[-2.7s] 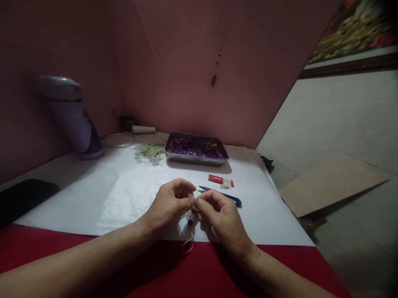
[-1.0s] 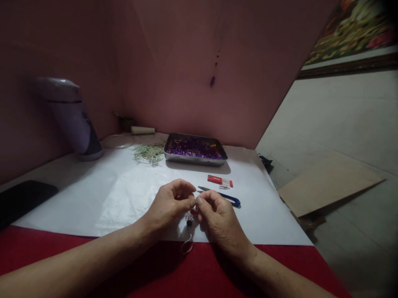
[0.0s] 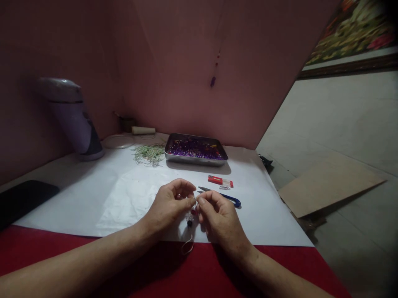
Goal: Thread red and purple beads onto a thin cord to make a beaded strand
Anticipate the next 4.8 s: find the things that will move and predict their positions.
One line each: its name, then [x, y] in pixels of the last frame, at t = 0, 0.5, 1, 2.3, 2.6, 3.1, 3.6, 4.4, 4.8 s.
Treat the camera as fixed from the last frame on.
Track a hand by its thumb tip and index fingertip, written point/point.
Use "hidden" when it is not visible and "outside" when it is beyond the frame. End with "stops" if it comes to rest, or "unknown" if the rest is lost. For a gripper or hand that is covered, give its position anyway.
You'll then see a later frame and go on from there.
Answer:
left hand: [200, 199]/[194, 192] [198, 199]/[194, 192] [199, 200]/[194, 192] [195, 200]/[196, 203] stops

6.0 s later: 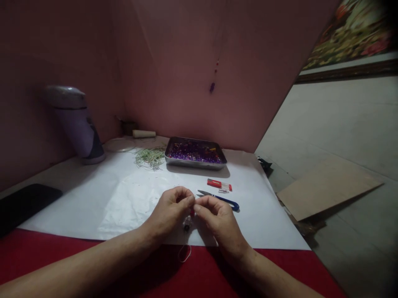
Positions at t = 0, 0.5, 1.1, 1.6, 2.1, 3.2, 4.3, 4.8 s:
left hand: [197, 198]/[193, 203] [198, 192]/[192, 202] [196, 191]/[191, 201] [196, 192]/[194, 197] [191, 191]/[191, 193] [176, 196]/[179, 200] [185, 180]/[186, 189] [174, 170]/[172, 181]
right hand: [194, 205]/[194, 208] [193, 200]/[195, 207] [193, 197]/[193, 205] [195, 196]/[196, 203] [203, 190]/[197, 197] [225, 178]/[217, 185] [202, 196]/[203, 206] [203, 194]/[204, 204]

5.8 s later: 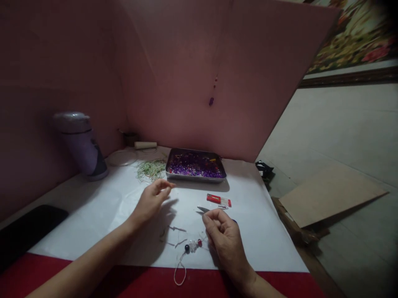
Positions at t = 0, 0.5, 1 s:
left hand: [171, 186]/[172, 188] [193, 210]/[187, 220] [191, 216]/[187, 226]
right hand: [204, 215]/[206, 225] [200, 220]/[200, 228] [195, 225]/[193, 233]

